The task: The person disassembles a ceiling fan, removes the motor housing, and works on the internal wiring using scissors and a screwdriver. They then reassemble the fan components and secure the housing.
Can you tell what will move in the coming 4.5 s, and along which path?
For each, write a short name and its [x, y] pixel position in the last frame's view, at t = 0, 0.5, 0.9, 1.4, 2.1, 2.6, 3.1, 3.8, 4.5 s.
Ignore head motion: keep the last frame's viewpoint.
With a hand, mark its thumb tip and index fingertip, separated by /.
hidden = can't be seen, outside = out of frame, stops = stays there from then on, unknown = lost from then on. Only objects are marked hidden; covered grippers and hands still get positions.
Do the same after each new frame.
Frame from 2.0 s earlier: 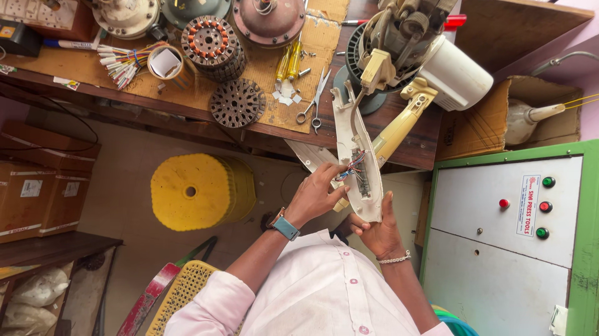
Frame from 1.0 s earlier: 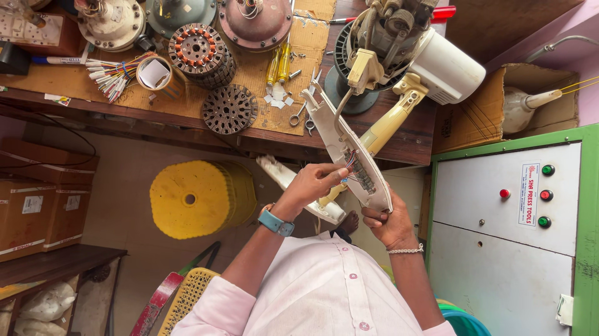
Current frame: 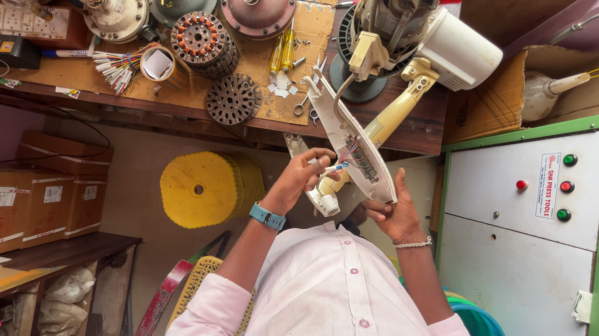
white fan switch housing with wires: [352, 145] [346, 149] [341, 136] [362, 133] [358, 133] [356, 159] [361, 164] [367, 159] [365, 159]
white plastic housing cover: [301, 157] [297, 157] [282, 152] [248, 168] [230, 152] [239, 167] [261, 176] [266, 177] [255, 175]
steel scissors: [307, 99] [307, 99] [307, 99] [307, 99] [293, 69] [339, 239] [340, 223] [348, 229] [347, 234]
left hand: [328, 161]/[335, 157] [333, 173]/[329, 163] [328, 168]/[323, 162] [350, 175]/[347, 164] [343, 157]/[344, 162] [337, 183]/[346, 186] [344, 188]/[354, 181] [350, 195]/[359, 177] [352, 192]/[359, 181]
right hand: [400, 170]/[368, 173] [381, 185]/[354, 181] [379, 180]/[371, 173] [275, 97]/[288, 82] [294, 65]/[298, 68] [342, 244]/[340, 228] [344, 229]/[333, 241] [350, 236]/[344, 230] [350, 242]/[348, 230]

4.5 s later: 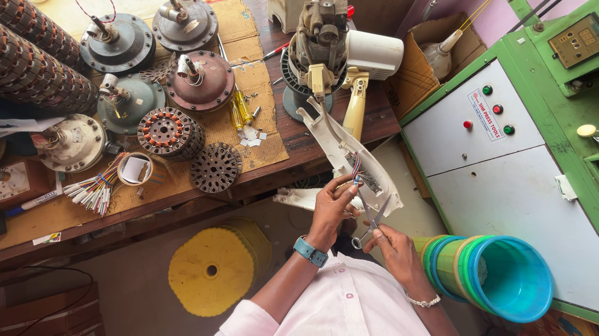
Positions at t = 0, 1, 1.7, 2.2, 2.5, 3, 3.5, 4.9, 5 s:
white fan switch housing with wires: [350, 159] [350, 158] [351, 160] [356, 161] [356, 159] [357, 158] [361, 158] [369, 156] [365, 154]
white plastic housing cover: [298, 198] [303, 187] [307, 187] [310, 185] [308, 184] [302, 197] [309, 191] [321, 188] [320, 189]
steel scissors: [372, 223] [374, 225] [374, 228] [375, 228] [376, 225] [384, 221] [389, 221] [386, 209] [390, 206]
left hand: [355, 188]/[354, 178] [355, 188]/[350, 173] [349, 188]/[346, 173] [352, 188]/[350, 173] [352, 189]/[349, 173] [358, 188]/[354, 173] [366, 189]/[358, 169] [370, 186]/[366, 174] [371, 186]/[367, 174]
right hand: [376, 230]/[367, 223] [377, 231]/[367, 223] [378, 236]/[365, 232] [378, 234]/[367, 229] [378, 233]/[367, 230] [384, 230]/[376, 226] [388, 230]/[380, 223] [386, 219]/[379, 217] [388, 215]/[387, 212]

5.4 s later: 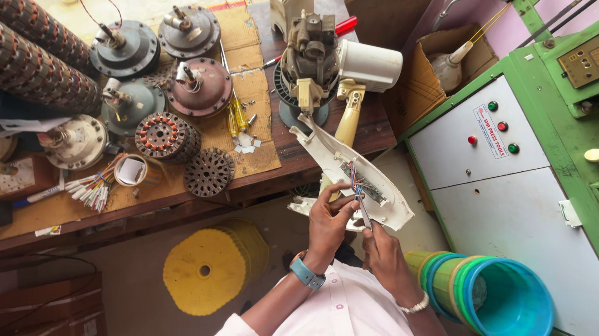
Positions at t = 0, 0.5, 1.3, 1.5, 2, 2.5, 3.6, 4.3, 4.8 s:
white fan switch housing with wires: [353, 171] [350, 175] [329, 167] [329, 166] [330, 166] [321, 171] [322, 162] [319, 169] [319, 171]
white plastic housing cover: [301, 205] [305, 215] [301, 197] [305, 207] [346, 208] [332, 234] hidden hidden [369, 188]
steel scissors: [366, 218] [408, 268] [375, 171] [387, 168] [389, 171] [378, 176] [373, 179] [370, 182] [367, 180]
left hand: [358, 203]/[351, 185] [351, 205]/[349, 188] [345, 205]/[336, 191] [349, 213]/[343, 207] [372, 234]/[375, 218] [349, 215]/[345, 212] [349, 191]/[328, 183] [342, 188]/[332, 193] [315, 167]/[310, 175]
right hand: [365, 229]/[362, 237] [412, 245]/[396, 248] [368, 182]/[368, 173] [373, 175]/[373, 168] [369, 182]/[367, 180] [357, 195]/[356, 180] [352, 194]/[357, 179] [354, 193]/[355, 182] [356, 191]/[354, 181]

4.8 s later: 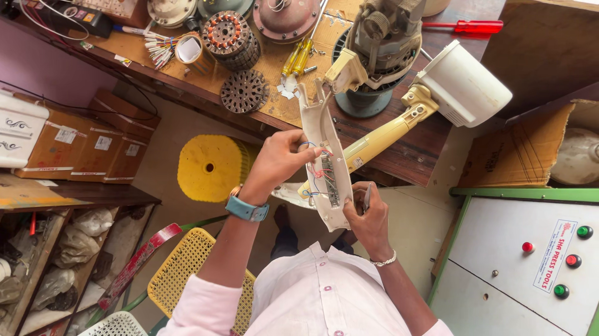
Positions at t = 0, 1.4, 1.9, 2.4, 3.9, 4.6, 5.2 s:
white fan switch housing with wires: [324, 157] [331, 155] [333, 153] [334, 158] [331, 155] [340, 158] [334, 154]
steel scissors: [367, 199] [380, 198] [386, 192] [386, 193] [374, 195] [381, 202] [387, 197]
left hand: [315, 149]/[309, 153] [308, 156]/[298, 121] [279, 161]/[295, 132] [322, 190]/[300, 154] [321, 167]/[311, 161] [308, 168]/[306, 154] [308, 132]/[316, 139]
right hand: [348, 201]/[353, 191] [359, 202]/[360, 193] [361, 200]/[361, 191] [356, 199]/[358, 191] [346, 200]/[355, 193] [349, 204]/[360, 197] [361, 198]/[362, 193]

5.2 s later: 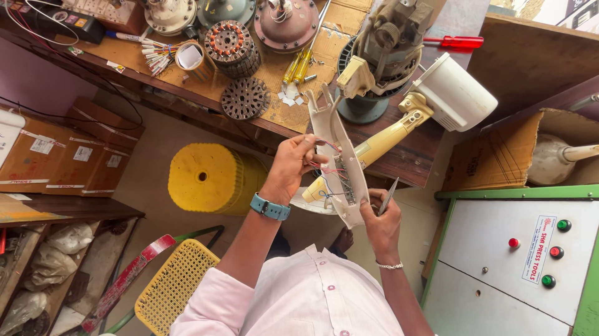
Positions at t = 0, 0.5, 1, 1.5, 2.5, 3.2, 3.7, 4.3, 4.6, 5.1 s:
white fan switch housing with wires: [337, 159] [330, 157] [336, 155] [335, 159] [337, 160] [337, 158] [336, 158] [312, 145] [299, 119] [320, 124]
steel scissors: [387, 199] [377, 196] [371, 195] [360, 202] [370, 204] [367, 205] [363, 204] [359, 203] [392, 227] [396, 237]
left hand: [312, 137]/[320, 144] [266, 124]/[288, 117] [298, 162]/[298, 152] [324, 177]/[324, 173] [332, 194]/[321, 161] [333, 182]/[331, 180] [331, 167]/[330, 170] [293, 142]/[293, 133] [276, 117]/[277, 114] [298, 119]/[301, 117]
right hand: [363, 200]/[364, 195] [355, 201]/[356, 195] [343, 204]/[352, 199] [336, 208]/[349, 201] [340, 208]/[351, 203] [339, 209]/[350, 204] [336, 207]/[348, 203] [344, 212]/[343, 208] [385, 219]/[388, 212] [398, 226]/[394, 219]

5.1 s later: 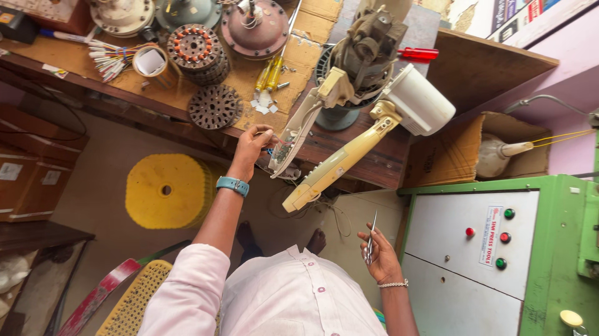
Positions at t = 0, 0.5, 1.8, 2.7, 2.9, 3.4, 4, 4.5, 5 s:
white fan switch housing with wires: [296, 133] [305, 139] stops
steel scissors: [371, 238] [386, 210] [371, 168] stops
yellow fan arm with white motor cover: [348, 156] [348, 156] [328, 169] [388, 154] [421, 154] [412, 173] [408, 170] [391, 164] [361, 167]
left hand: [273, 128]/[275, 126] [274, 131]/[274, 127] [319, 215]/[304, 196] [318, 214]/[302, 195] [313, 219]/[300, 203] [304, 228]/[295, 219] [297, 231]/[287, 198] [292, 246]/[282, 213] [293, 250]/[282, 221]
right hand: [372, 227]/[367, 220] [384, 205]/[387, 194] [354, 178]/[336, 171] [337, 174]/[333, 171] [326, 181]/[325, 177] [321, 186]/[330, 177] [326, 174]/[331, 170] [328, 190]/[325, 182] [328, 205]/[317, 189]

